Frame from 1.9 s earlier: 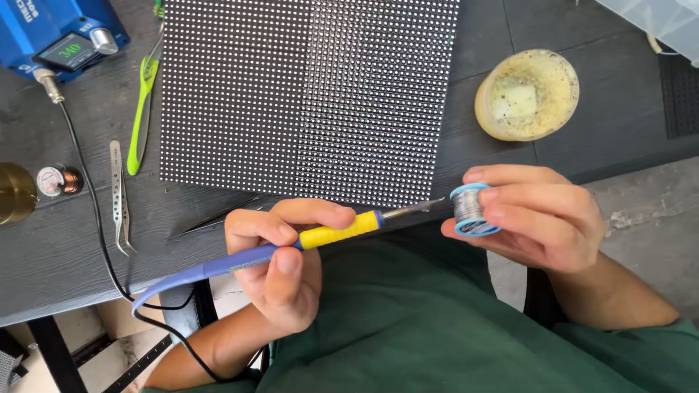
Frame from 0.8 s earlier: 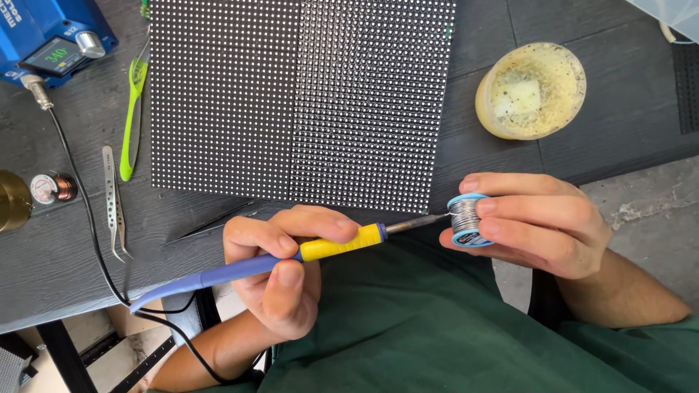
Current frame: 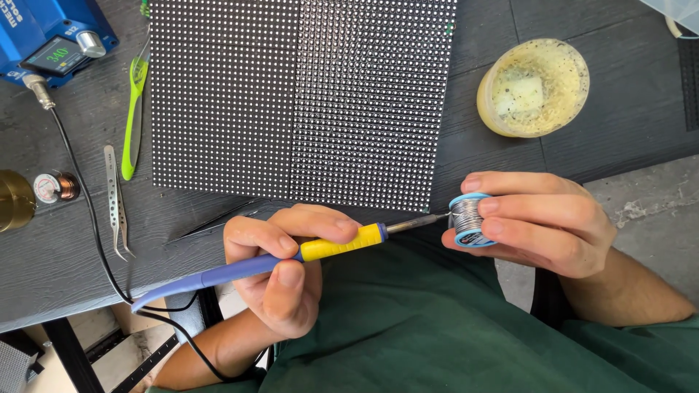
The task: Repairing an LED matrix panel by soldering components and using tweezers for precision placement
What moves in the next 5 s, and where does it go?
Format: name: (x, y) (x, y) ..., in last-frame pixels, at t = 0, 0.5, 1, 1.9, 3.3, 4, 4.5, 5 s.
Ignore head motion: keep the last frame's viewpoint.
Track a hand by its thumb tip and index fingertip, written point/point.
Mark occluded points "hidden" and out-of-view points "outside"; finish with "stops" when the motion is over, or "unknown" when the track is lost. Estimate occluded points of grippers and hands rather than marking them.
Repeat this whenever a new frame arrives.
blue and yellow soldering iron: (317, 249) (312, 249) (394, 247) (399, 241) stops
blue spool of solder wire: (471, 221) (500, 203) (504, 203) (540, 205) (533, 207) (530, 207) stops
left hand: (289, 263)/(284, 250) (266, 267)/(278, 247) (353, 307)/(358, 292) (377, 294)/(404, 263) (370, 293)/(371, 288) (372, 292)/(370, 289) (372, 292)/(369, 291) (373, 284)/(362, 292)
right hand: (452, 238)/(493, 225) (477, 226)/(512, 190) (503, 225)/(504, 183) (543, 226)/(559, 194) (526, 233)/(544, 194) (523, 235)/(543, 195) (519, 238)/(536, 198) (517, 241)/(537, 199)

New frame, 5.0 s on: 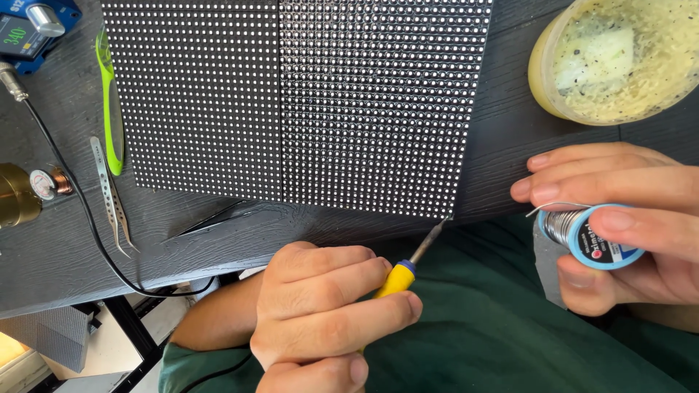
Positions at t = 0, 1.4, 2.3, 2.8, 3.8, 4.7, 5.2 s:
blue and yellow soldering iron: (395, 284) (387, 282) (392, 300) (399, 289) stops
left hand: (348, 363)/(340, 358) (329, 382)/(324, 361) (358, 369)/(367, 357) (367, 354)/(370, 346) (357, 353)/(360, 349) (354, 360)/(356, 351) (356, 352)/(358, 351)

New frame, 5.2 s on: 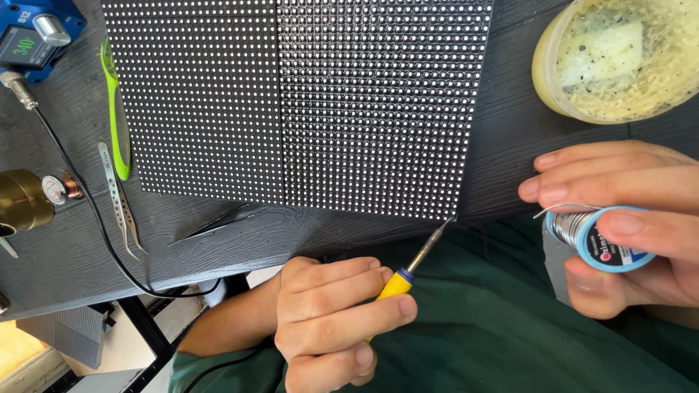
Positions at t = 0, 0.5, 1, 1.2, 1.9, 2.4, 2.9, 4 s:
left hand: (351, 355)/(353, 355) (349, 357)/(353, 352) (352, 359)/(356, 354) (351, 359)/(354, 354) (350, 357)/(354, 353) (349, 357)/(352, 357) (349, 359)/(352, 354) (362, 384)/(408, 322)

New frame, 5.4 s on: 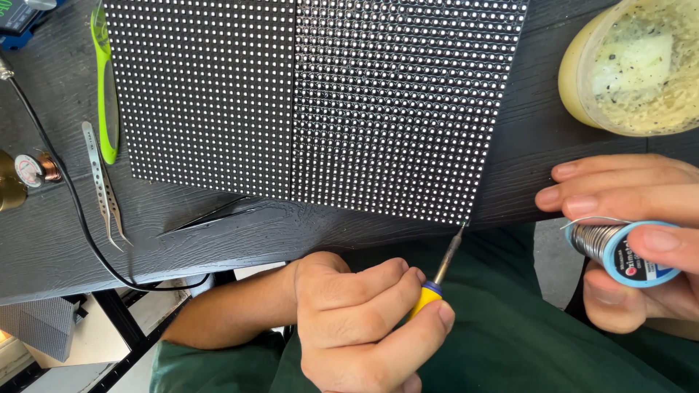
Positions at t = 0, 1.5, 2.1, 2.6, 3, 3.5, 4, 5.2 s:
left hand: (401, 392)/(436, 324) (393, 371)/(421, 353) (379, 385)/(431, 325) (385, 382)/(399, 362) (387, 378)/(403, 356) (385, 377)/(400, 356) (382, 380)/(397, 359) outside/(441, 330)

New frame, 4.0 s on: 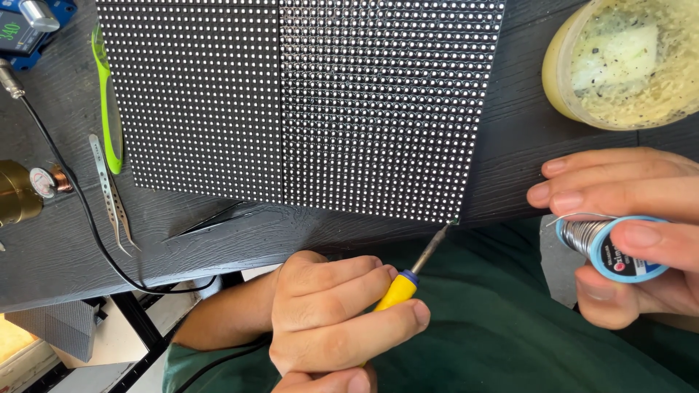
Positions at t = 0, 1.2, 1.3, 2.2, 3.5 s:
blue and yellow soldering iron: (398, 293) (408, 305) stops
left hand: (355, 378)/(366, 357) outside/(421, 328) outside/(423, 326) outside/(426, 327) outside/(419, 330)

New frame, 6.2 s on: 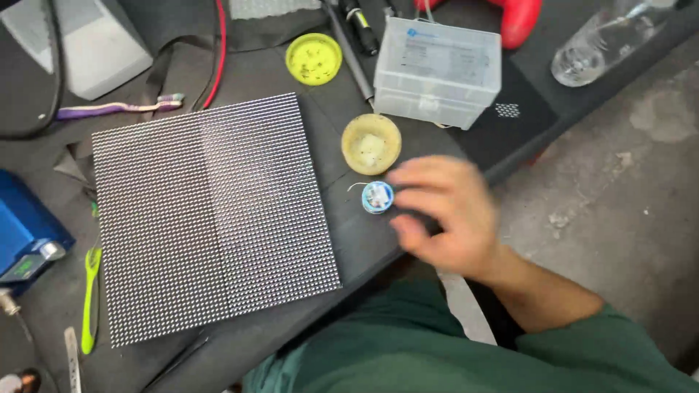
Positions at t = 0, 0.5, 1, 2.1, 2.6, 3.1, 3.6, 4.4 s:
right hand: (398, 209)/(401, 197) (411, 203)/(424, 176) (379, 224)/(388, 193) (353, 225)/(357, 206) (350, 226)/(348, 199) (373, 273)/(375, 245) (273, 295)/(269, 289) (268, 277)/(265, 281)

